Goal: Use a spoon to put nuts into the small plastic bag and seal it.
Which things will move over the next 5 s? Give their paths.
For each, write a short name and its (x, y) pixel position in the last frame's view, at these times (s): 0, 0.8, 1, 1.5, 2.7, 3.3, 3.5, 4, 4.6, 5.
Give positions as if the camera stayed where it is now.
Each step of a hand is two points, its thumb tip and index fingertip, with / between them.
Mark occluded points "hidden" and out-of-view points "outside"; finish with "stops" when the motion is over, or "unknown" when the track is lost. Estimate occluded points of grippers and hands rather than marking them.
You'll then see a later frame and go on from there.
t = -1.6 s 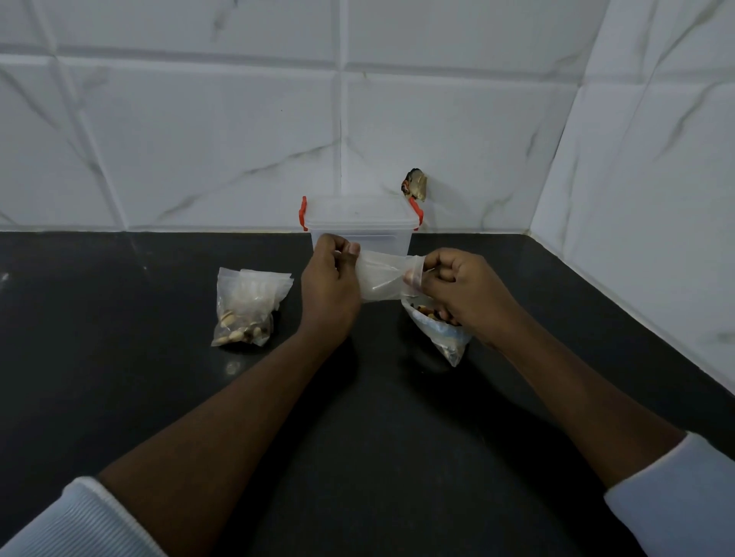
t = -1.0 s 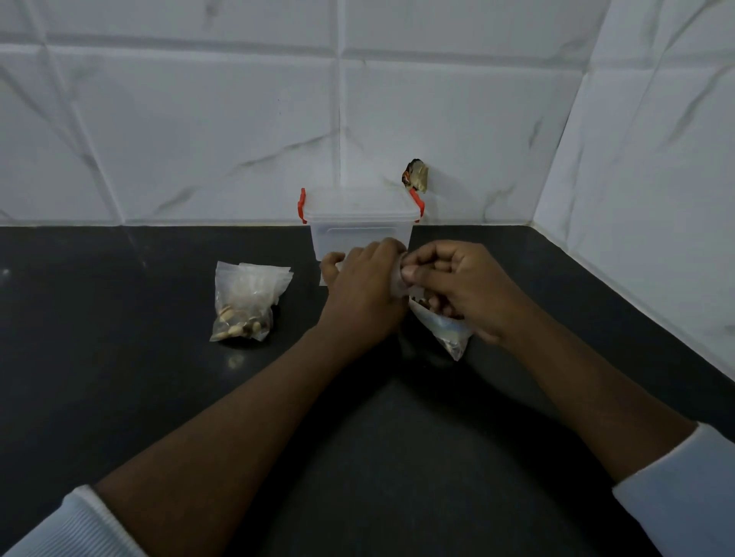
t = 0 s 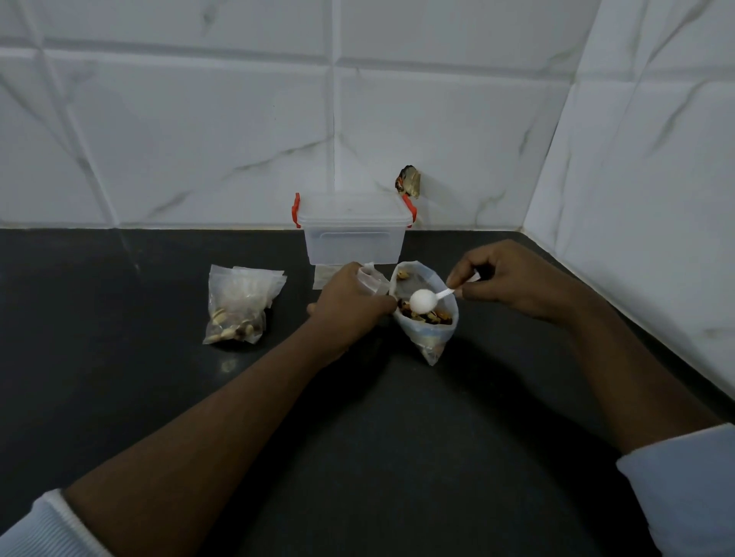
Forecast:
white plastic spoon: (438, 295) (434, 281) (427, 301) (442, 294) (395, 284) (438, 290) (440, 291) (445, 285) (443, 291) (435, 295)
right hand: (458, 294)/(451, 291) (454, 283)/(444, 282) (450, 301)/(439, 301) (453, 289)/(446, 289) (420, 289)/(412, 279) (456, 287)/(448, 285) (461, 288)/(452, 283) (458, 282)/(453, 282) (451, 286)/(443, 287) (452, 284)/(446, 287)

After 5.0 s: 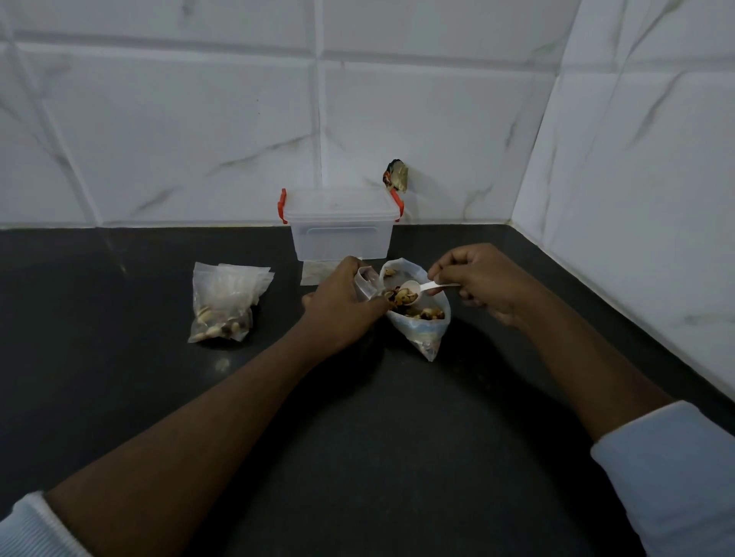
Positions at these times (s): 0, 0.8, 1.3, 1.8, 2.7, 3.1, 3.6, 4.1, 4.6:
white plastic spoon: (423, 288) (381, 280) (416, 298) (428, 282) (408, 260) (410, 264) (421, 275) (432, 275) (422, 288)
right hand: (440, 277)/(433, 281) (409, 280)/(400, 274) (439, 298)/(424, 293) (438, 279)/(428, 280) (428, 260)/(423, 254) (432, 268)/(424, 256) (437, 273)/(431, 271) (446, 269)/(436, 271) (433, 275)/(427, 276)

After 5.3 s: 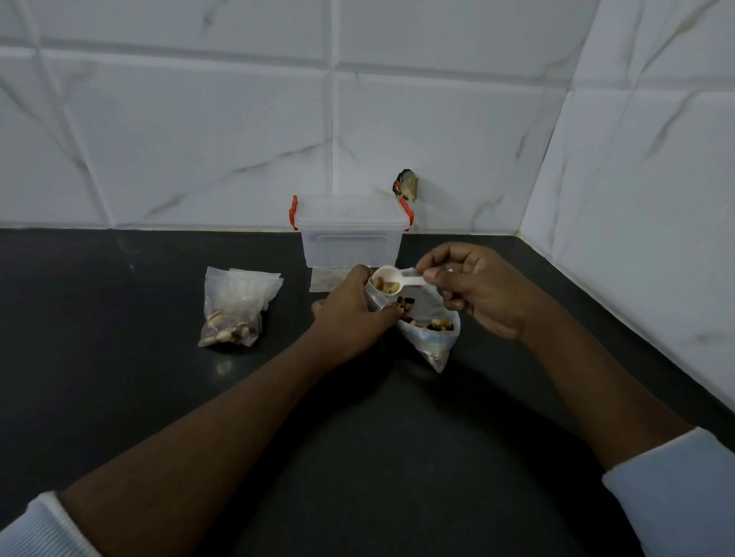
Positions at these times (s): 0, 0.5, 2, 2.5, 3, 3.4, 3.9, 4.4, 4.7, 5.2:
white plastic spoon: (405, 280) (428, 288) (433, 283) (395, 275) (438, 282) (427, 301) (430, 306) (430, 297) (417, 264) (411, 262)
left hand: (408, 307)/(389, 282) (404, 308)/(386, 281) (405, 306)/(384, 263) (404, 307)/(383, 264) (402, 305)/(381, 263) stops
right hand: (429, 278)/(421, 273) (442, 286)/(434, 282) (452, 279)/(445, 276) (418, 278)/(414, 269) (449, 279)/(443, 276) (441, 296)/(428, 294) (442, 292)/(435, 290) (444, 293)/(439, 289) (438, 264)/(433, 258) (431, 267)/(430, 256)

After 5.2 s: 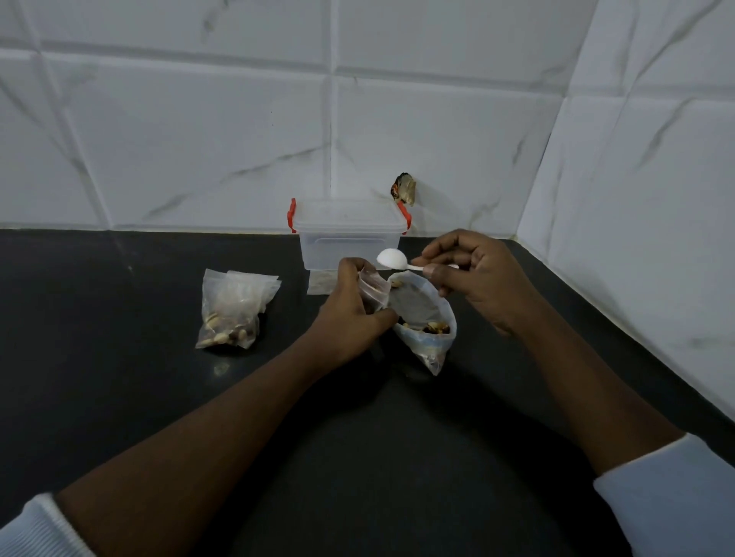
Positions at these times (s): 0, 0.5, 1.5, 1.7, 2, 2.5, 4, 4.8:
small clear zip bag: (373, 294) (375, 303) (359, 314) (361, 320) (377, 287) (375, 298) (369, 298) (374, 303)
white plastic spoon: (408, 265) (421, 306) (421, 306) (421, 306) (421, 306) (421, 306) (438, 300) (442, 310)
left hand: (396, 311)/(375, 264) (398, 275)/(380, 272) (298, 222)/(341, 249) (329, 223)/(358, 254) (388, 299)/(380, 268) (391, 309)/(384, 256) (395, 310)/(382, 272) (400, 317)/(388, 281)
right hand: (427, 270)/(427, 259) (410, 277)/(409, 276) (385, 297)/(376, 299) (387, 298)/(378, 300) (408, 265)/(402, 267) (402, 271)/(396, 274) (463, 297)/(449, 294) (451, 296)/(445, 306)

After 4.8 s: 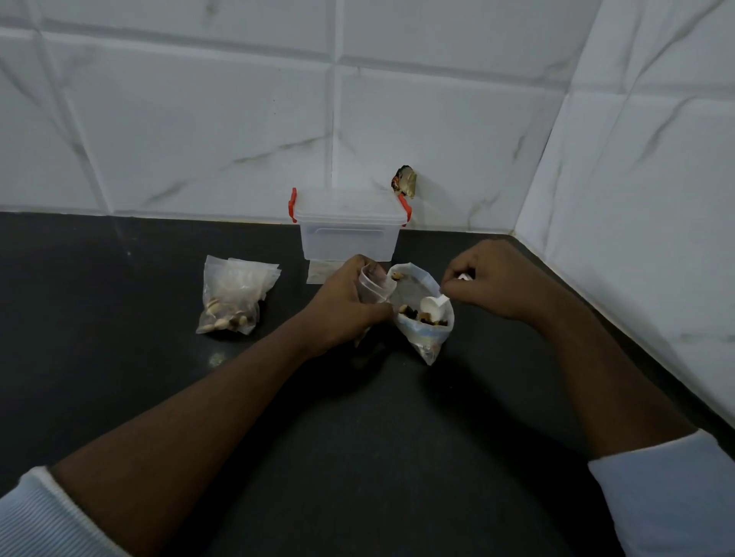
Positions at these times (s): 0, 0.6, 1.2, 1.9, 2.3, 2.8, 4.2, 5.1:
small clear zip bag: (373, 293) (374, 293) (371, 290) (367, 294) (367, 306) (353, 299) (359, 292) (368, 267)
white plastic spoon: (440, 301) (422, 300) (431, 280) (387, 283) (425, 288) hidden (406, 306) (406, 306)
left hand: (398, 307)/(387, 272) (398, 307)/(388, 273) (393, 303)/(387, 269) (394, 300)/(383, 269) (399, 279)/(388, 274) (334, 232)/(374, 276) (327, 229)/(358, 266) (361, 268)/(360, 257)
right hand: (449, 288)/(443, 297) (438, 289)/(430, 300) (452, 280)/(439, 282) (418, 290)/(401, 276) (451, 290)/(437, 285) (365, 284)/(363, 286) (388, 273)/(377, 275) (371, 277)/(374, 264)

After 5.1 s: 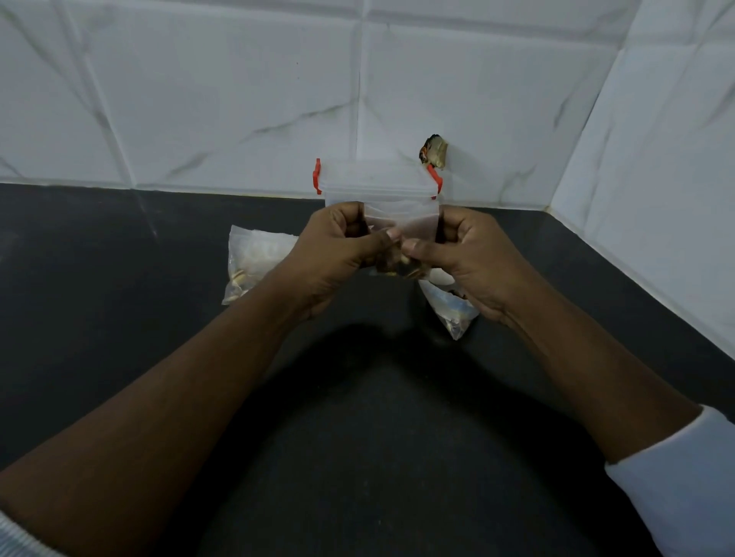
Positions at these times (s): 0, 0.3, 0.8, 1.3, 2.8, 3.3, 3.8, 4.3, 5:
small clear zip bag: (401, 238) (398, 240) (399, 240) (398, 247) (399, 270) (406, 264) (401, 271) (400, 273) (253, 286)
left hand: (394, 238)/(391, 228) (389, 239)/(394, 227) (381, 228)/(397, 228) (390, 228)/(398, 227) (397, 240)/(395, 249) (388, 238)/(391, 247) (389, 247)/(386, 252) (381, 251)/(380, 255) (243, 245)/(239, 254)
right hand: (404, 248)/(407, 235) (411, 240)/(410, 234) (418, 226)/(417, 229) (418, 221)/(417, 242) (413, 231)/(410, 244) (423, 230)/(421, 239) (416, 241)/(419, 250) (421, 239)/(426, 249) (420, 243)/(401, 235)

